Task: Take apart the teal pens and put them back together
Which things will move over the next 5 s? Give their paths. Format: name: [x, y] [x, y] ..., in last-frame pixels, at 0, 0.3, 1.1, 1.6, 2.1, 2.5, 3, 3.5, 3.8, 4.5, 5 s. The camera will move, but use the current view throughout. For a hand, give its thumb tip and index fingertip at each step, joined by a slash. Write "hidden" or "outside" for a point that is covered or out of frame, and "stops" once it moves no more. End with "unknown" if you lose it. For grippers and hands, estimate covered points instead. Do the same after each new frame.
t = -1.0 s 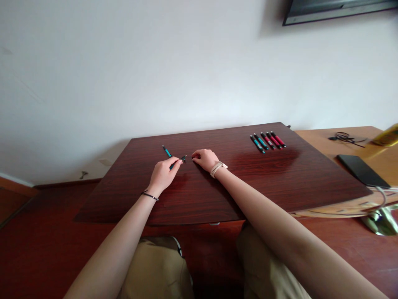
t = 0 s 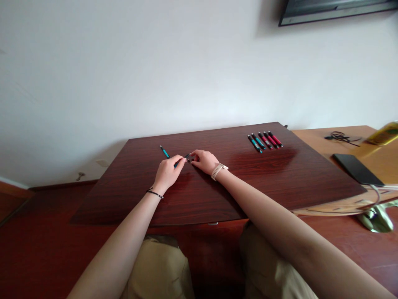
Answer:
teal pen barrel: [177, 164] [189, 170] [198, 174] stops
black pen grip section: [186, 158] [197, 166] [206, 171] stops
left hand: [185, 160]/[187, 163] [197, 167]/[197, 170] [206, 175]/[206, 175] [206, 173]/[203, 176] [206, 172]/[202, 175] [206, 173]/[203, 175] [205, 172]/[203, 176] [206, 172]/[204, 176] [206, 172]/[205, 176] [204, 170]/[203, 175] [206, 172]/[206, 173]
right hand: [193, 162]/[191, 158] [199, 168]/[199, 158] [206, 166]/[214, 176] [206, 167]/[208, 168] [207, 164]/[214, 174] [205, 167]/[210, 173] [204, 169]/[209, 173] [205, 168]/[211, 173] [204, 169]/[208, 171] [204, 169]/[206, 169] [206, 165]/[214, 174]

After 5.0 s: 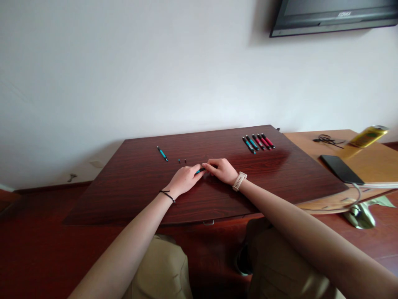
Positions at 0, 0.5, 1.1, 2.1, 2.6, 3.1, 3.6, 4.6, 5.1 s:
black pen grip section: [203, 169] [203, 167] [204, 167] [202, 168] [202, 166] [202, 166] [202, 166] [207, 163] [209, 160]
right hand: [203, 165]/[211, 173] [204, 163]/[212, 173] [204, 164]/[207, 170] [205, 165]/[205, 165] [205, 167]/[203, 165] [205, 167]/[204, 165] [205, 167]/[204, 166] [206, 164]/[206, 164] [208, 160]/[209, 160]

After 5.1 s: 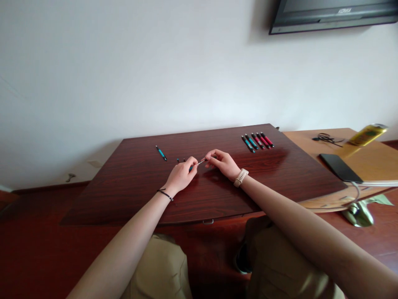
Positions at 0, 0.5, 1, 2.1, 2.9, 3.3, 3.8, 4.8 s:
black pen grip section: [208, 159] [210, 159] [208, 161] [220, 159] [215, 160] [216, 159] [217, 158] [204, 158]
right hand: [207, 158]/[208, 159] [208, 156]/[207, 157] [204, 163]/[205, 163] [217, 160]/[215, 161] [211, 163]/[209, 163] [211, 162]/[211, 158] [212, 162]/[213, 161] [201, 160]/[200, 158]

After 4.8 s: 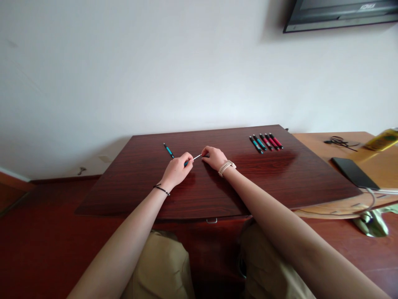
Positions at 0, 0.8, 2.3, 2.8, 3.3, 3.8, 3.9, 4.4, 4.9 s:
teal pen barrel: [186, 164] [182, 161] [193, 157] [193, 157] hidden hidden hidden [191, 165] [195, 162]
black pen grip section: [206, 156] [203, 159] hidden hidden hidden hidden hidden [235, 153] [235, 153]
white ink refill: [197, 157] [192, 154] [201, 150] [205, 147] hidden hidden hidden [232, 160] [232, 160]
left hand: [192, 161]/[193, 163] [187, 158]/[188, 160] [199, 154]/[200, 155] [198, 154]/[200, 157] [197, 157]/[199, 160] [198, 157]/[200, 161] [200, 157]/[200, 161] [198, 148]/[197, 156] unknown
right hand: [204, 159]/[203, 156] [200, 162]/[199, 159] [201, 153]/[199, 150] [213, 137]/[211, 142] [220, 154]/[224, 156] [224, 153]/[224, 154] [224, 152]/[223, 152] [197, 168]/[192, 162] [196, 164]/[195, 162]

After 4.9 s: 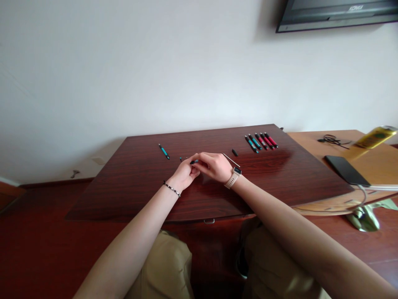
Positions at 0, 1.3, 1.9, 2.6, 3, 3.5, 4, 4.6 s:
teal pen barrel: [194, 163] [213, 148] [209, 154] [212, 156] [213, 156] [214, 156] [214, 155] [218, 152]
right hand: [195, 165]/[194, 163] [206, 150]/[207, 150] [199, 157]/[202, 159] [211, 158]/[210, 157] [212, 156]/[212, 155] [212, 157]/[211, 156] [212, 158]/[212, 156] [217, 151]/[215, 151]

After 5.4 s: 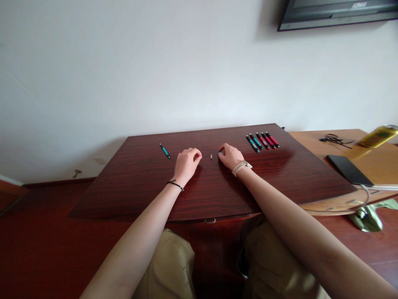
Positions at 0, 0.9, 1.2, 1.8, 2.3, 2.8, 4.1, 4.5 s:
black pen grip section: hidden hidden hidden hidden hidden hidden [240, 147] [244, 140]
left hand: [201, 158]/[202, 159] [197, 157]/[201, 154] [199, 158]/[202, 154] [201, 159]/[202, 154] [198, 160]/[199, 152] [188, 154]/[192, 147] [186, 154]/[191, 149] [178, 153]/[183, 148]
right hand: [221, 153]/[221, 151] [220, 154]/[220, 152] [219, 154]/[220, 152] [223, 149]/[225, 146] [233, 152]/[232, 148] [234, 152]/[234, 153] [239, 151]/[238, 148] [242, 144]/[240, 138]

